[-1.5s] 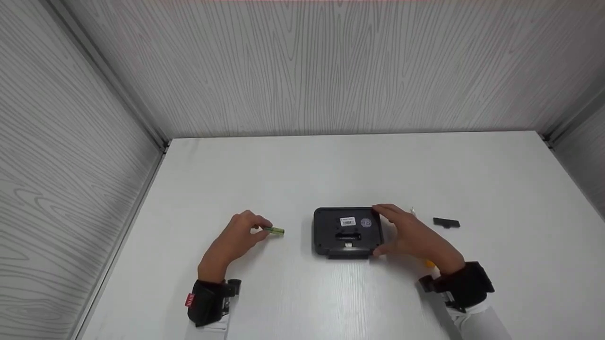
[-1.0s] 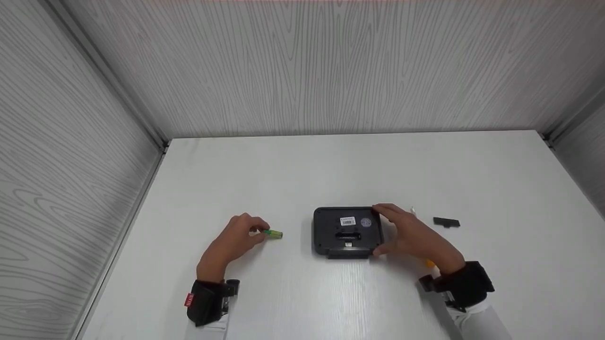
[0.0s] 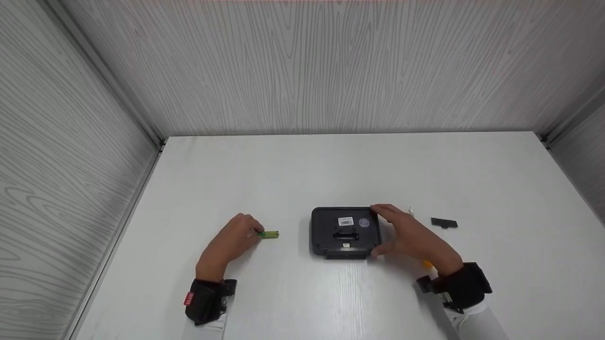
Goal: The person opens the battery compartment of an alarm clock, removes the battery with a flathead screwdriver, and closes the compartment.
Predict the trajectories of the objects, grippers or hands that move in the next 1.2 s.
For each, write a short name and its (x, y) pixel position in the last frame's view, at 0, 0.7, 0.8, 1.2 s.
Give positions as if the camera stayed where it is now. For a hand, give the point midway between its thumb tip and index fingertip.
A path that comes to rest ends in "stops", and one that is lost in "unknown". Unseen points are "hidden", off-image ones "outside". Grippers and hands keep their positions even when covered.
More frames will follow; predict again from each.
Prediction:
left hand: (258, 231) (259, 226) (260, 225) (269, 218)

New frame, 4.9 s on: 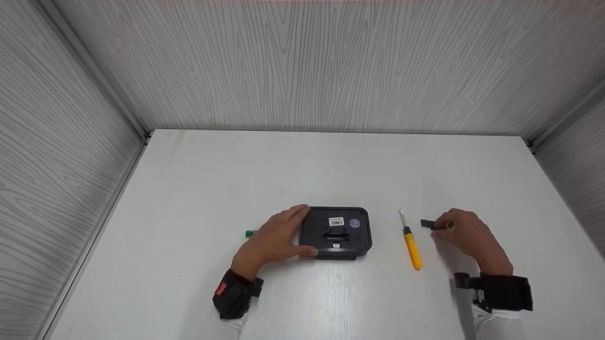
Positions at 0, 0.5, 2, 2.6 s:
small black battery cover: (432, 225) (430, 225) (416, 211) (381, 214)
right hand: (429, 228) (428, 227) (415, 214) (384, 217)

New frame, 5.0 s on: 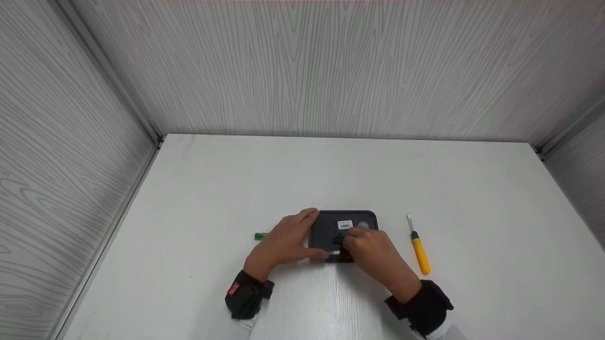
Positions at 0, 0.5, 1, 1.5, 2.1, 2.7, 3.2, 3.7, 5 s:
right hand: (341, 241) (342, 240) (341, 241) (343, 240) (345, 239) (342, 242) (355, 225) (367, 228) (365, 230)

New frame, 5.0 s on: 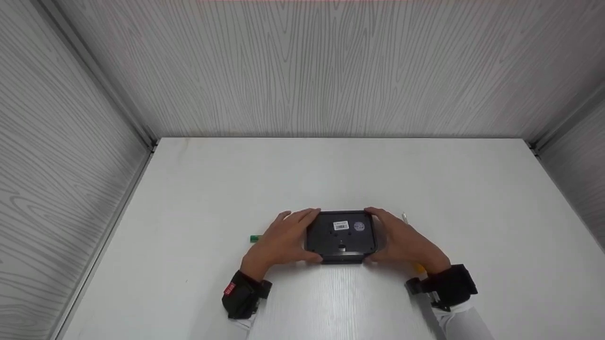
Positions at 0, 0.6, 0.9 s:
right hand: (361, 230) (364, 222) (367, 218)

